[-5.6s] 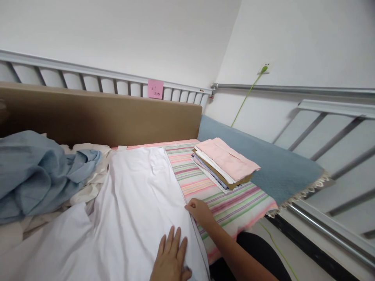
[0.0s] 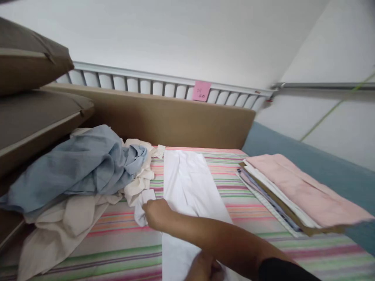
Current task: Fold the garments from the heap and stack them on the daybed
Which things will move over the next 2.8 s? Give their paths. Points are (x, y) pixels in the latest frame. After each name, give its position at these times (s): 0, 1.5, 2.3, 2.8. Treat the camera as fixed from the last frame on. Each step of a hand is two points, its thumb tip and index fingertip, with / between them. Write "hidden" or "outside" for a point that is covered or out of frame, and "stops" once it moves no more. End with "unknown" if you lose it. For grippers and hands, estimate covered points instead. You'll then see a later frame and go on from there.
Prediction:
white collared shirt: (192, 209) (213, 248) (212, 257) (213, 246)
left hand: (228, 276)/(226, 265) outside outside outside
right hand: (148, 221)/(146, 217) (258, 203)/(263, 202) (246, 256)/(232, 251) (275, 269)/(267, 266)

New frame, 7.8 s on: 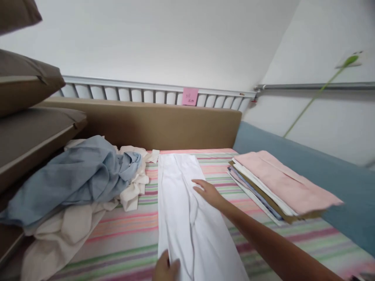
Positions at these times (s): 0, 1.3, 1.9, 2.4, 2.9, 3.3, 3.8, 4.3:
white collared shirt: (189, 215) (201, 243) (196, 233) (197, 235) (200, 236) (198, 234) (195, 235) (199, 251)
left hand: (178, 257)/(176, 253) outside outside outside outside/(161, 266) (186, 273)/(180, 246) outside outside
right hand: (195, 186)/(192, 180) (209, 216)/(207, 213) (198, 202)/(198, 206) (197, 205)/(201, 207) (200, 198)/(195, 193) (184, 232)/(180, 214) outside outside

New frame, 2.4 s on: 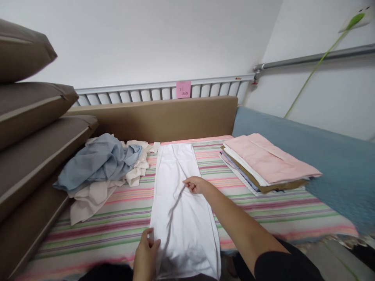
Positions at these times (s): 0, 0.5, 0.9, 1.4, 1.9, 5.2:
white collared shirt: (182, 201) (181, 200) (182, 201) (180, 201) (181, 210) (181, 192)
left hand: (157, 236)/(152, 230) (154, 223)/(151, 216) (170, 223)/(168, 207) outside/(144, 267) outside/(159, 272) (160, 179)/(162, 176)
right hand: (184, 182)/(187, 182) (185, 175)/(182, 172) (171, 199)/(170, 188) (224, 257)/(222, 253) (213, 276)/(206, 265) (204, 183)/(196, 179)

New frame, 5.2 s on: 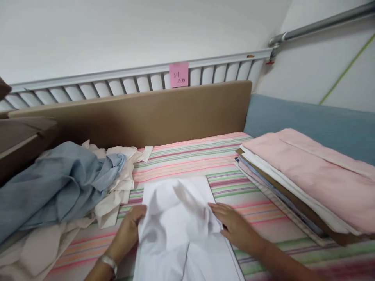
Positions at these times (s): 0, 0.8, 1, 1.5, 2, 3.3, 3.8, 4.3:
white collared shirt: (182, 238) (186, 262) (185, 264) (188, 264) (187, 251) (189, 258) outside outside
left hand: (147, 215)/(150, 209) (172, 216)/(171, 208) (169, 221)/(171, 214) (173, 234)/(184, 227) (144, 195)/(143, 188) (176, 206)/(173, 191) outside outside
right hand: (220, 220)/(206, 211) (191, 249)/(183, 225) (190, 241)/(183, 229) (195, 217)/(190, 216) (202, 190)/(198, 182) (179, 212)/(176, 196) outside outside

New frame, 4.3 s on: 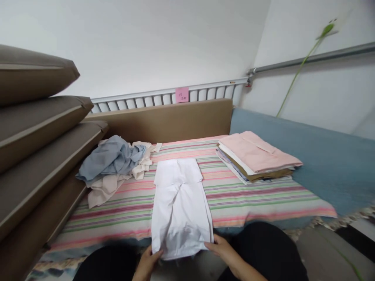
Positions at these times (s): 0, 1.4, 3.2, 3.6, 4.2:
white collared shirt: (181, 205) (184, 198) (184, 193) stops
left hand: (163, 247)/(163, 244) (150, 217)/(153, 214) (166, 171)/(165, 178) unknown
right hand: (204, 242)/(202, 237) (218, 203)/(213, 210) (199, 169)/(200, 174) (199, 167)/(200, 171) (199, 171)/(202, 174)

